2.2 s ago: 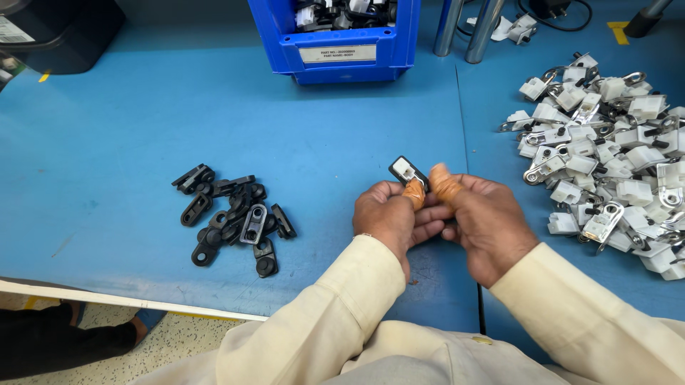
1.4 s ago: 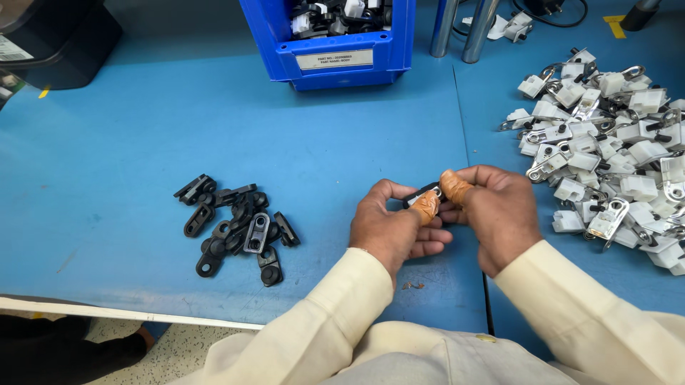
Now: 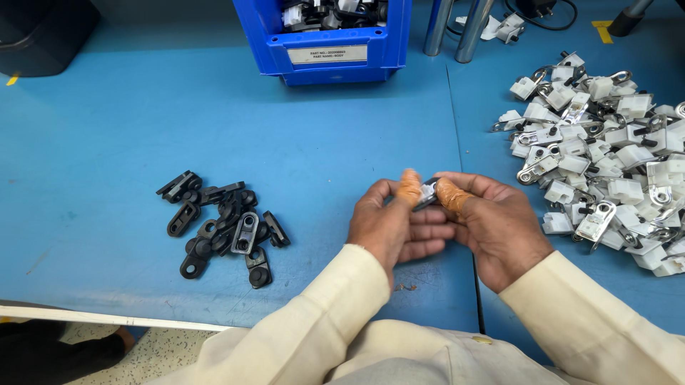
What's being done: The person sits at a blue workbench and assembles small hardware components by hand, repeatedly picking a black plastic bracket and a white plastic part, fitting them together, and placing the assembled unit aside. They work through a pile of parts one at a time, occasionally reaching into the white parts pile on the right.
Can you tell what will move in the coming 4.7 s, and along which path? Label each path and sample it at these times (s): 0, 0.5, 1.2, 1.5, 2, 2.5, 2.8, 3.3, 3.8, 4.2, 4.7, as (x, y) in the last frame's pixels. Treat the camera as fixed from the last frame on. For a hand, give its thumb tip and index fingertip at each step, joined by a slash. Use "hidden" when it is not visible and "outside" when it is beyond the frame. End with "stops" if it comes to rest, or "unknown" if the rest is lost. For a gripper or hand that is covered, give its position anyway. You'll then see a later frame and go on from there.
black bracket with white insert: (427, 194) (414, 193) (362, 145) hidden hidden hidden hidden hidden hidden hidden hidden
black oval bracket: (172, 183) (172, 183) (172, 183) (172, 183) (174, 180) (168, 192) (163, 204) (182, 157) (337, 173) (374, 206) (376, 206)
white plastic part with metal plate: (508, 121) (508, 121) (508, 121) (508, 121) (508, 121) (508, 121) (508, 121) (517, 120) (465, 146) (464, 153) (458, 149)
left hand: (413, 170)/(421, 194) (399, 190)/(402, 196) (346, 174)/(334, 177) (255, 156)/(259, 155) (187, 202)/(174, 171) (184, 215)/(167, 181) (156, 208)/(160, 189) (157, 170)/(155, 147) (325, 184)/(332, 182) (366, 212)/(365, 211) (370, 216)/(359, 204)
right hand: (448, 188)/(437, 182) (426, 200)/(419, 181) (385, 133)/(377, 122) (378, 102)/(378, 96) (410, 204)/(402, 201) (411, 214)/(403, 211) (460, 174)/(453, 167) (516, 125)/(512, 106) (475, 146)/(464, 139) (466, 143)/(486, 129) (464, 165)/(458, 135)

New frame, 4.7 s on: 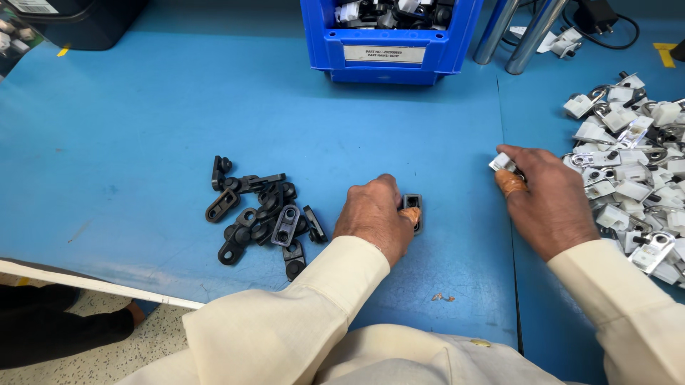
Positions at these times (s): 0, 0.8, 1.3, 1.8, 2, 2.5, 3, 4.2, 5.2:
black oval bracket: (411, 212) (433, 222) (451, 226) (464, 225) (459, 223) (444, 221) hidden (451, 218) (443, 209)
white plastic part with metal plate: (503, 164) (498, 170) (470, 207) (473, 203) (468, 203) (457, 212) (454, 211) (446, 198) (452, 196)
left hand: (405, 221)/(394, 208) (424, 212)/(413, 210) (432, 220)/(426, 214) (440, 217)/(436, 225) (431, 213)/(435, 224) (421, 210)/(428, 222) (424, 216)/(422, 220) (424, 218)/(433, 223) (436, 219)/(429, 223)
right hand: (503, 180)/(500, 149) (491, 181)/(502, 158) (477, 225)/(471, 191) (474, 220)/(476, 194) (469, 215)/(474, 188) (455, 224)/(452, 199) (455, 225)/(442, 201) (468, 206)/(441, 183) (443, 198)/(441, 202)

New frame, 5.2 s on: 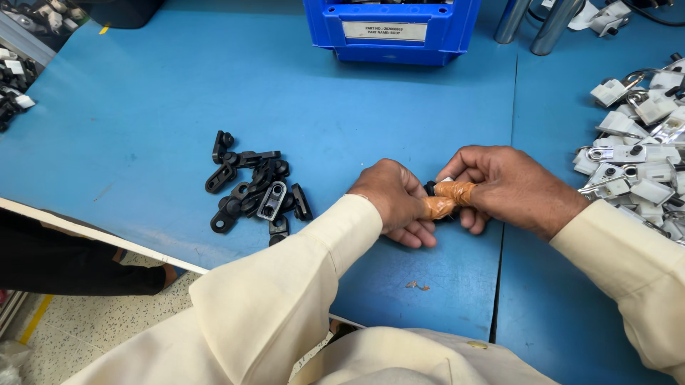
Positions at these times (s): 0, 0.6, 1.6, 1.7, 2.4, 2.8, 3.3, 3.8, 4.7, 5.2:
black oval bracket: (437, 196) (432, 200) (419, 178) (419, 178) (429, 174) (432, 172) (428, 167) (441, 184) (452, 180) (444, 182)
white plastic part with metal plate: (445, 183) (438, 180) (418, 180) (417, 177) (426, 172) (428, 169) (434, 168) (440, 186) (443, 181) (444, 178)
left hand: (433, 207)/(427, 211) (434, 210)/(426, 215) (426, 196)/(422, 200) (417, 195)/(417, 195) (415, 196)/(426, 192) (430, 184)/(430, 190) (437, 194)/(432, 186) (431, 200)/(437, 177) (435, 196)/(444, 186) (433, 170)/(441, 185)
right hand: (443, 185)/(443, 190) (428, 183)/(439, 182) (449, 196)/(442, 183) (452, 199)/(444, 187) (456, 172)/(444, 192) (466, 178)/(455, 180) (462, 189)/(449, 183) (474, 160)/(458, 174) (465, 172)/(461, 187) (473, 167)/(459, 183)

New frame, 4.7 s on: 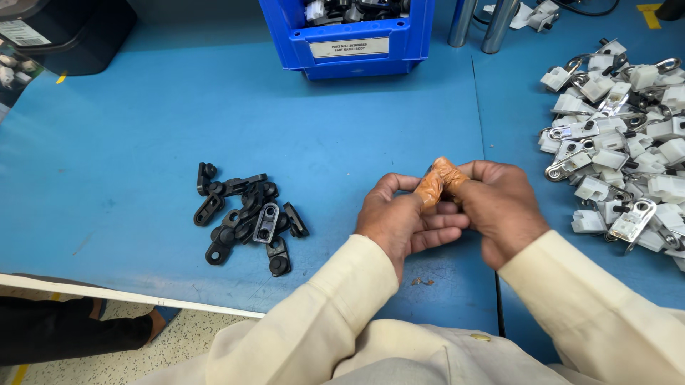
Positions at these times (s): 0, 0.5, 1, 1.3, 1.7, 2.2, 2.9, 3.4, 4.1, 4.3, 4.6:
black oval bracket: (436, 176) (428, 180) (431, 182) (416, 190) hidden hidden hidden hidden hidden hidden hidden
black oval bracket: (204, 176) (204, 176) (204, 176) (204, 176) (209, 173) (214, 171) (363, 159) (374, 192) (428, 199) (427, 201) (416, 193)
white plastic part with metal plate: (555, 78) (555, 78) (555, 78) (555, 78) (555, 78) (555, 78) (564, 77) (431, 159) (430, 177) (427, 178) (424, 177)
left hand: (423, 194)/(429, 184) (417, 170)/(426, 183) (441, 205)/(416, 176) (416, 204)/(410, 197) (241, 162)/(242, 156) (221, 180)/(203, 170) (377, 179)/(352, 166) (373, 190)/(364, 178) (411, 198)/(404, 194) (410, 203)/(401, 202) (400, 187)/(403, 188)
right hand: (446, 167)/(444, 182) (453, 162)/(442, 178) (455, 173)/(442, 169) (441, 177)/(430, 179) (409, 24)/(397, 36) (410, 214)/(397, 207) (549, 87)/(540, 67) (438, 177)/(444, 148) (438, 189)/(436, 169) (432, 191)/(434, 172) (429, 186)/(432, 168)

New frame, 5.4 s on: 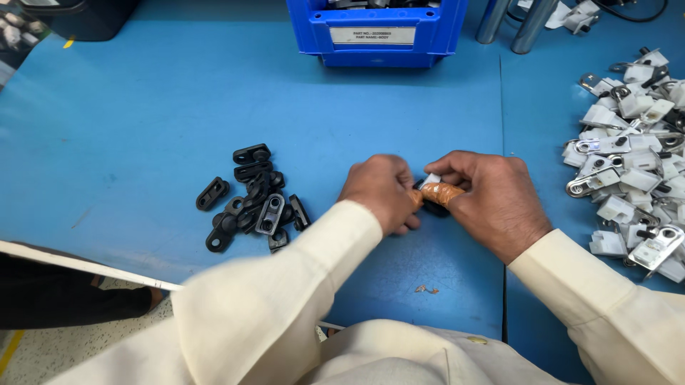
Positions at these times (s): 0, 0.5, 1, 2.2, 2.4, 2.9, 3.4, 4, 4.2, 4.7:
black oval bracket: (430, 202) (429, 199) (424, 203) (410, 197) (413, 194) (415, 189) (404, 188) (415, 185) (408, 183) (415, 177)
white plastic part with metal plate: (431, 181) (432, 177) (429, 174) (414, 192) (411, 192) (415, 190) (400, 188) (410, 184) (405, 184) (413, 178)
left hand: (418, 197)/(412, 196) (412, 201)/(411, 198) (406, 186)/(414, 196) (418, 201)/(412, 206) (410, 207)/(413, 204) (418, 206)/(417, 205) (409, 201)/(410, 201) (422, 194)/(416, 201) (411, 203)/(414, 201) (416, 201)/(425, 194)
right hand: (431, 192)/(430, 170) (444, 191)/(431, 170) (433, 183)/(425, 164) (416, 175)/(421, 181) (431, 179)/(429, 194) (449, 198)/(430, 188) (436, 205)/(426, 195) (453, 204)/(437, 193) (432, 200)/(428, 201) (452, 196)/(439, 184)

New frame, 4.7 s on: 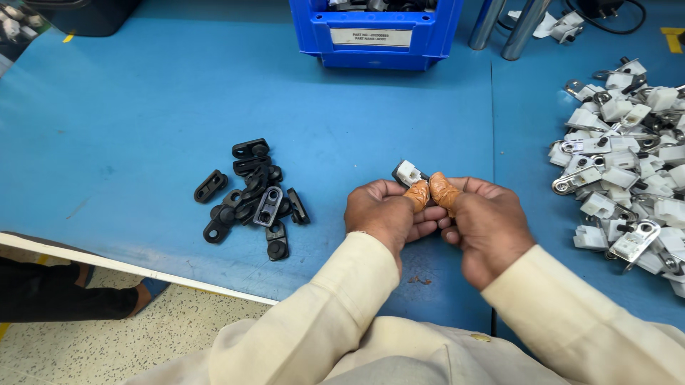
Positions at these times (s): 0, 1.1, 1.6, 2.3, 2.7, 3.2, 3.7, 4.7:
black oval bracket: (410, 175) (432, 180) (434, 171) (427, 167) (422, 169) (413, 172) hidden hidden
white plastic part with metal plate: (409, 173) (431, 182) (435, 169) (427, 164) (422, 166) (414, 173) hidden hidden
black oval bracket: (250, 149) (250, 149) (250, 149) (250, 149) (250, 149) (250, 149) (274, 142) (318, 130)
left hand: (410, 198)/(419, 192) (427, 197)/(423, 179) (433, 190)/(427, 180) (419, 187)/(420, 176) (416, 184)/(417, 178) (420, 184)/(404, 167) (294, 156)/(292, 152) (318, 147)/(296, 138)
right hand: (446, 195)/(433, 183) (458, 169)/(452, 171) (456, 178)/(445, 172) (453, 191)/(438, 175) (456, 181)/(445, 173) (435, 166)/(429, 164) outside (539, 114)/(544, 120)

